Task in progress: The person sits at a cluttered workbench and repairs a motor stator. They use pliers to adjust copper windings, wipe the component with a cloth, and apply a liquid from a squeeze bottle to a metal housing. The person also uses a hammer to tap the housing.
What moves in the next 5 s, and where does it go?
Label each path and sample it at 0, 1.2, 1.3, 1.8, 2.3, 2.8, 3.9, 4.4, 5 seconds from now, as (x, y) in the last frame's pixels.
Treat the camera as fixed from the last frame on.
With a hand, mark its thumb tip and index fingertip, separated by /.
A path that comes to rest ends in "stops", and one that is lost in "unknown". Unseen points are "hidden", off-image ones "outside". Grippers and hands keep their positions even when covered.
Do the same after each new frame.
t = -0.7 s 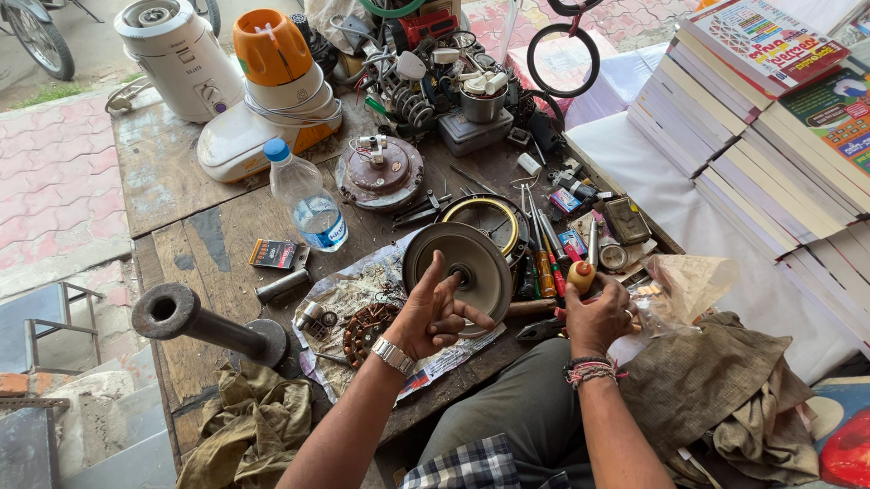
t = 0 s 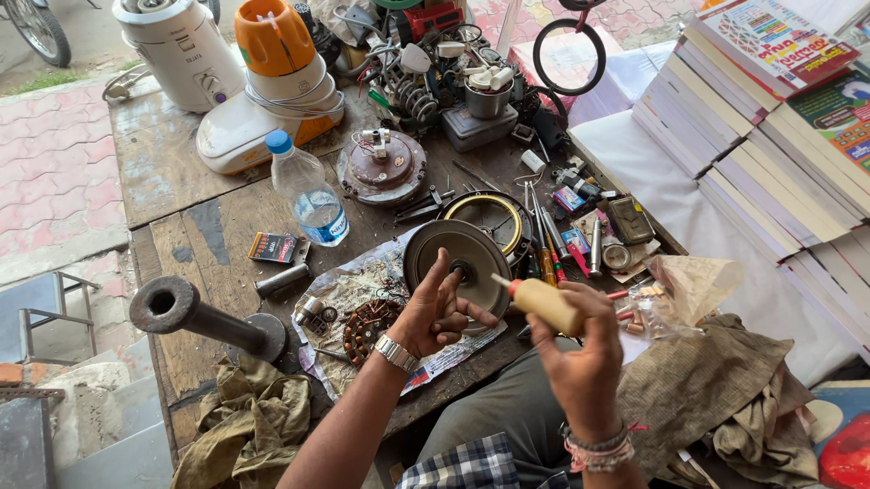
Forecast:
tan squeeze bottle with red nozzle: (546, 303) (496, 297) (496, 297) (496, 299) (615, 279) (592, 278) stops
round brown metal motor housing cover: (457, 274) (465, 271) (465, 272) (465, 272) (454, 272) (446, 274) (442, 269) (458, 295) (430, 303)
left hand: (439, 249)/(472, 268) (458, 259)/(492, 297) (459, 260)/(494, 298) (458, 259)/(491, 297) (447, 250)/(479, 271) (437, 254)/(453, 264) (427, 250)/(447, 263) (415, 270)/(465, 298) (388, 276)/(428, 323)
right hand: (532, 319)/(569, 290) (490, 319)/(502, 290) (487, 318)/(501, 292) (485, 317)/(500, 292) (633, 289)/(643, 296) (576, 283)/(608, 259) (509, 324)/(515, 317) (479, 334)/(478, 254) (460, 311)/(439, 295)

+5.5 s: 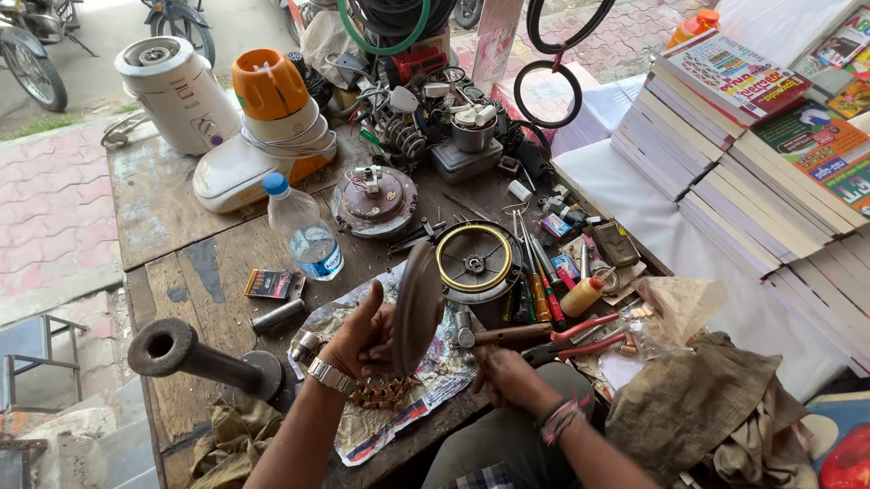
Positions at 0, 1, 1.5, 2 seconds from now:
round brown metal motor housing cover: (417, 308) (429, 301) stops
left hand: (369, 282)/(389, 336) (382, 279)/(420, 323) (391, 283)/(437, 315) (390, 282)/(448, 303)
right hand: (472, 346)/(470, 391) (467, 357)/(471, 372) stops

